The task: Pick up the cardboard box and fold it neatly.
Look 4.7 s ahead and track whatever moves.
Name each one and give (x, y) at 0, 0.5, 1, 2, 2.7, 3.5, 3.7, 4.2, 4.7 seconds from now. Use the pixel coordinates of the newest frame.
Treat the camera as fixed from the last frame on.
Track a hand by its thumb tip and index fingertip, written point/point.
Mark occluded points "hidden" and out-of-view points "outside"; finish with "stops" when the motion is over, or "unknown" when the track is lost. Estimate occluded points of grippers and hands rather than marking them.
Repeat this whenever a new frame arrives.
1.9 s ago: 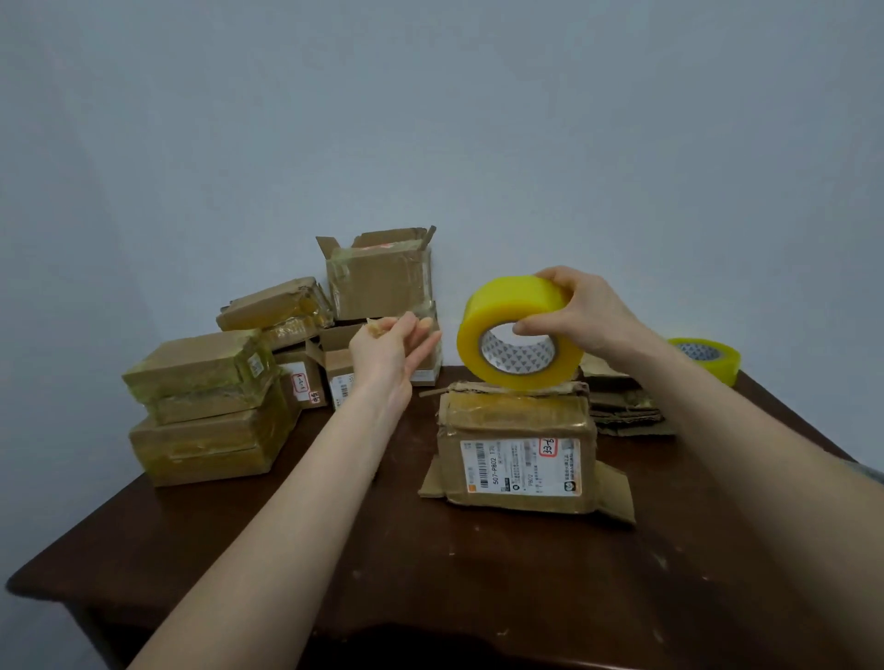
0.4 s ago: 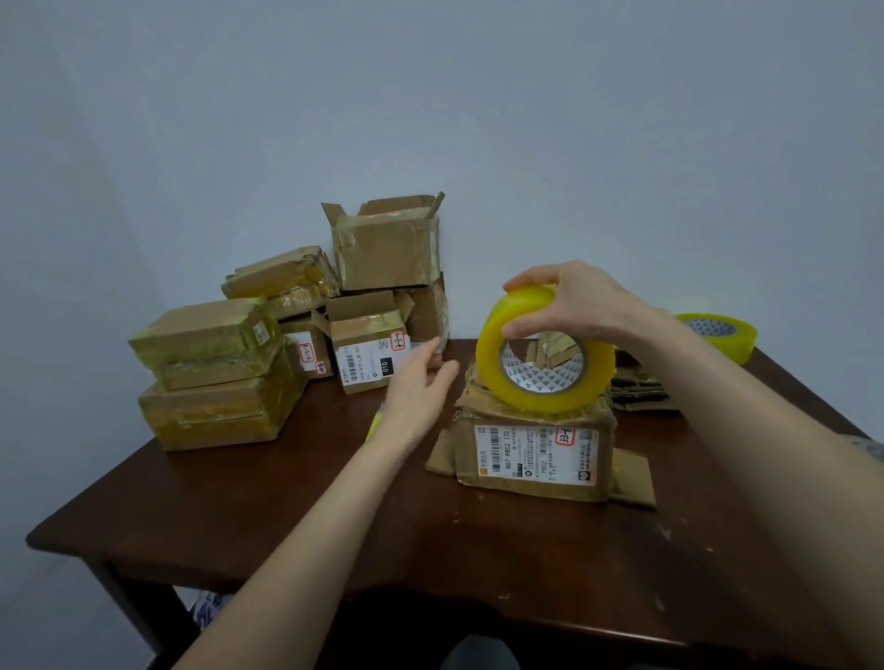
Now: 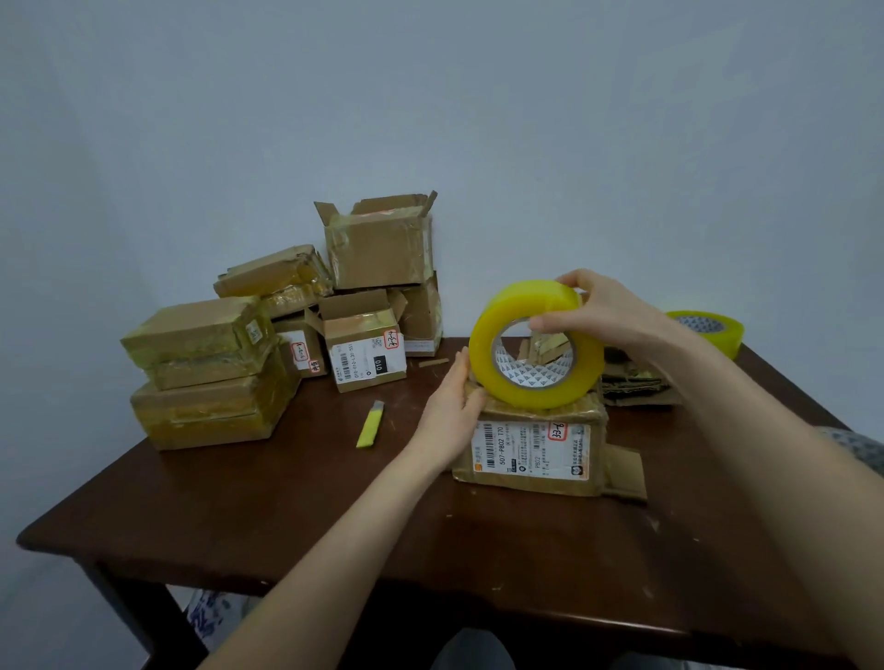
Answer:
yellow tape roll: (536, 345) (560, 339) (564, 338) (630, 356) (643, 380) (645, 399) (642, 401) (624, 403) (657, 445)
wide cardboard box with shipping label: (530, 439) (549, 435) (544, 431) (516, 414) (516, 411) (512, 418) (513, 416) (500, 410) (499, 410)
left hand: (481, 383)/(475, 343) (476, 387)/(486, 353) (518, 441)/(500, 401) (499, 402)/(496, 352) (564, 403)/(562, 352) (567, 411)/(563, 382) (567, 410)/(571, 362) (566, 393)/(568, 342) (564, 393)/(574, 360)
right hand: (523, 325)/(542, 289) (565, 309)/(560, 269) (573, 322)/(582, 296) (621, 321)/(625, 293) (649, 363)/(663, 318) (654, 383)/(657, 344) (657, 389)/(658, 349) (636, 385)/(644, 349) (648, 421)/(646, 380)

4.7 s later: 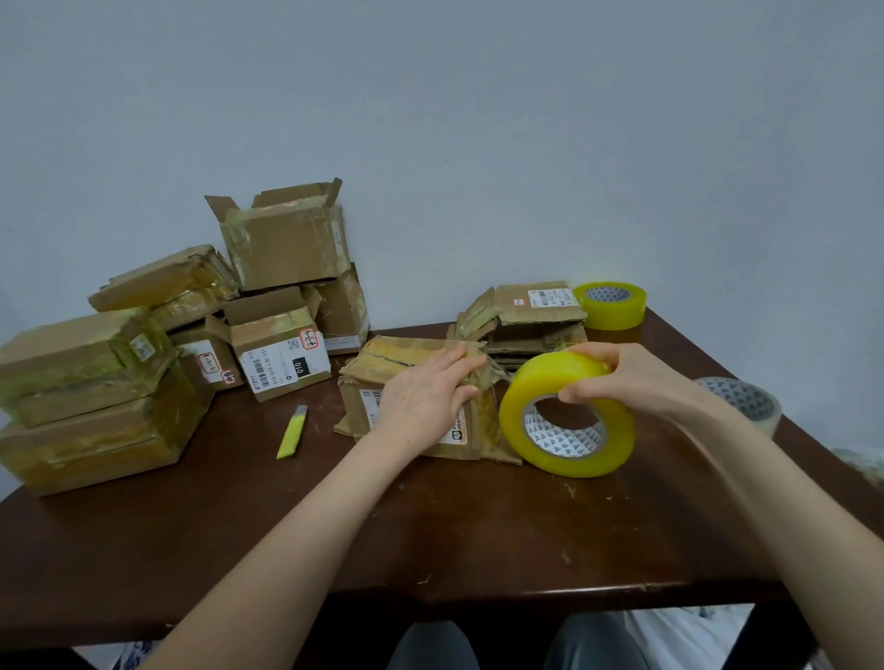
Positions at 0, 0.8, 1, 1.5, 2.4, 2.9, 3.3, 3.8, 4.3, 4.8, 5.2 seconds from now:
yellow tape roll: (566, 414) (567, 407) (569, 407) (557, 406) (564, 399) (577, 398) (581, 399) (586, 392) (574, 385) (579, 386) (582, 385)
yellow utility knife: (293, 432) (293, 432) (293, 432) (355, 402) (485, 338) (475, 341) (472, 341) (471, 340) (475, 342) (483, 357) (487, 359)
left hand: (479, 375)/(487, 341) (483, 377)/(483, 337) (480, 379)/(482, 341) (317, 384)/(310, 369) (488, 344)/(475, 347) (475, 350)/(461, 352) (474, 348)/(459, 353) (471, 346)/(458, 349) (474, 345)/(472, 348) (483, 359)/(481, 347) (486, 359)/(483, 348)
right hand: (556, 393)/(553, 353) (553, 363)/(559, 360) (549, 362)/(557, 356) (529, 360)/(538, 350) (551, 368)/(554, 355) (550, 363)/(560, 357) (548, 366)/(561, 354) (560, 371)/(563, 347) (544, 354)/(543, 342) (544, 339)/(542, 345) (548, 333)/(543, 338)

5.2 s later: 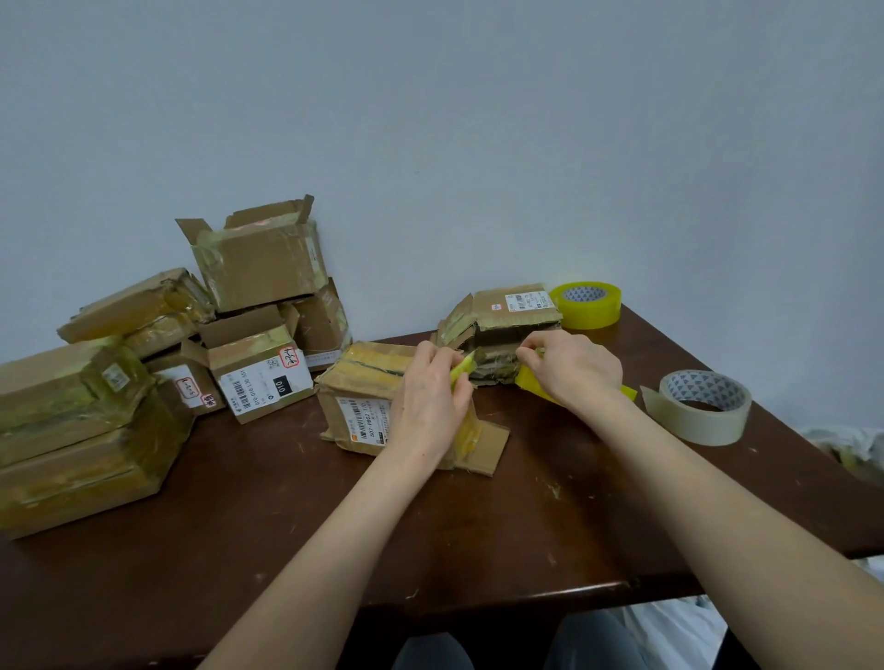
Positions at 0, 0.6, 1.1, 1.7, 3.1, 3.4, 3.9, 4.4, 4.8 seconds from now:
yellow tape roll: (559, 387) (558, 392) (581, 392) (583, 396) (567, 392) (564, 392) (570, 393) (571, 394) (579, 392)
yellow utility knife: (463, 367) (469, 372) (481, 415) (495, 465) stops
left hand: (463, 368)/(460, 357) (464, 369)/(464, 360) (465, 405)/(469, 391) (546, 324)/(547, 333) (498, 296)/(508, 311) (509, 288)/(518, 302) (471, 313)/(487, 311) (482, 319)/(487, 322) (521, 271)/(525, 282)
right hand: (523, 338)/(519, 342) (517, 347)/(515, 351) (553, 329)/(549, 335) (561, 346)/(551, 333) (554, 340)/(548, 337) (556, 329)/(551, 327) (561, 330)/(551, 329) (565, 340)/(554, 333) (576, 332)/(565, 327)

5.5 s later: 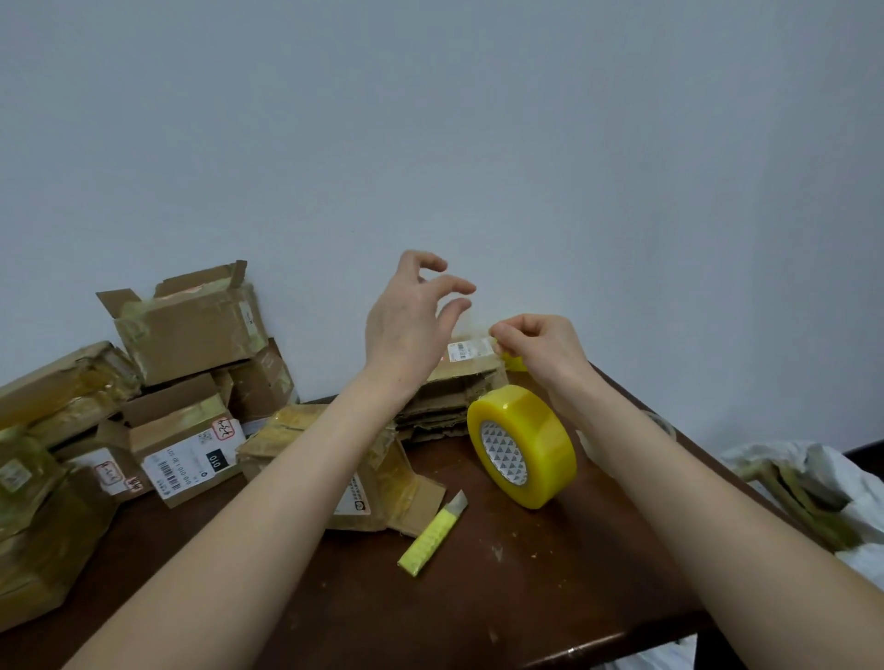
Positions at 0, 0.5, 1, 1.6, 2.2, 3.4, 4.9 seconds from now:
wide cardboard box with shipping label: (331, 467) (331, 467) (331, 467) (331, 467) (313, 476) (277, 508) (151, 496)
left hand: (468, 297)/(471, 285) (479, 328)/(479, 341) (445, 337)/(448, 347) (396, 362)/(396, 368) (326, 418)/(285, 412) (298, 485)/(298, 430) (161, 535)/(127, 522)
right hand: (488, 328)/(485, 338) (505, 349)/(534, 334) (512, 404)/(516, 381) (497, 437)/(503, 401) (327, 429)/(372, 396) (290, 489)/(293, 439) (237, 503)/(247, 456)

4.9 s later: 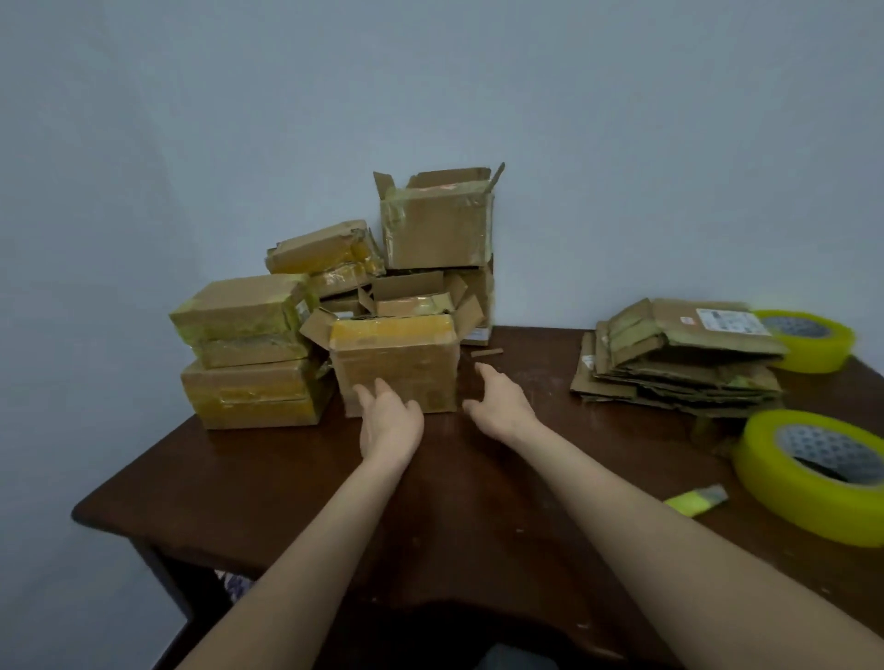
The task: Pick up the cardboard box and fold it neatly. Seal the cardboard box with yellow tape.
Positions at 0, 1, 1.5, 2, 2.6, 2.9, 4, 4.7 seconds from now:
yellow tape roll: (818, 472) (818, 472) (818, 472) (818, 472) (818, 472) (818, 472) (832, 465) (614, 311)
small cardboard box with red tape strip: (693, 329) (656, 250) (549, 396) (548, 414) (548, 414) (553, 410) (564, 427) (562, 420)
left hand: (403, 401)/(375, 380) (627, 268)/(551, 257) (558, 410)/(504, 350) (523, 380)/(499, 324) (528, 383)/(506, 363) (532, 372)/(526, 358) (569, 390)/(571, 352) (532, 264)/(545, 313)
right hand: (466, 398)/(475, 358) (709, 305)/(712, 287) (580, 445)/(593, 389) (581, 396)/(587, 352) (576, 399)/(608, 335) (575, 400)/(607, 316) (795, 466)/(788, 441) (579, 235)/(584, 245)

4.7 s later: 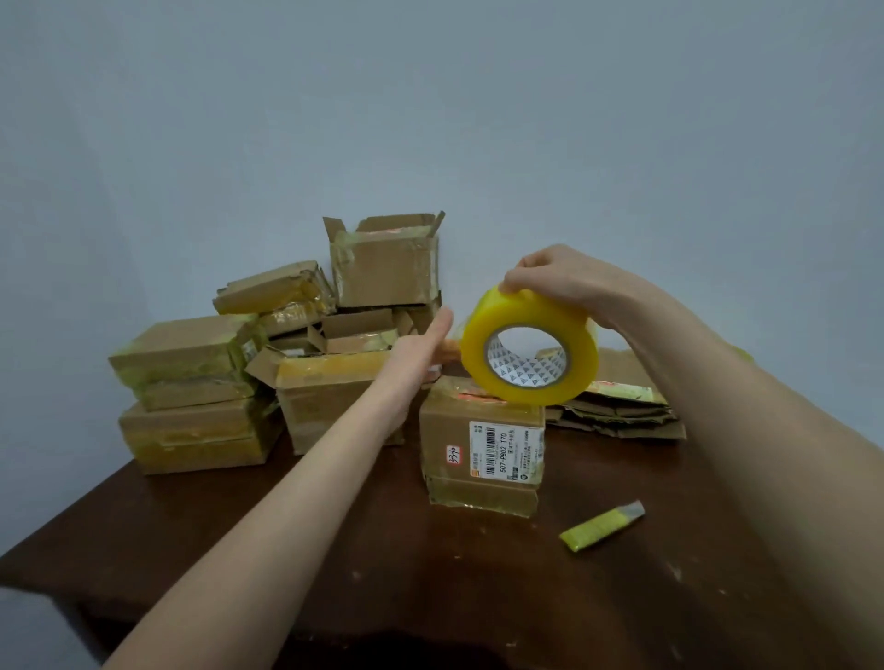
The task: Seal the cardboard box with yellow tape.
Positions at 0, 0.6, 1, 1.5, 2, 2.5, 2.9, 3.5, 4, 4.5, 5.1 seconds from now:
yellow tape roll: (529, 347) (533, 339) (536, 341) (532, 343) (527, 343) (516, 342) (506, 349) (499, 349) (597, 373) (622, 426) (613, 440)
left hand: (457, 307)/(475, 349) (471, 340)/(485, 339) (467, 339)/(474, 346) (415, 301)/(439, 304) (457, 332)/(457, 342) (429, 368)/(433, 377) (425, 413)/(438, 416) (479, 422)/(468, 379) (469, 420)/(458, 366) (482, 425)/(463, 373) (537, 421)/(545, 379)
right hand: (497, 281)/(504, 289) (529, 319)/(539, 302) (531, 315)/(537, 297) (529, 322)/(530, 298) (532, 336)/(535, 299) (500, 297)/(508, 279) (484, 304)/(490, 279) (511, 324)/(523, 304) (585, 342)/(579, 318) (605, 397)/(603, 363) (626, 379)/(611, 388)

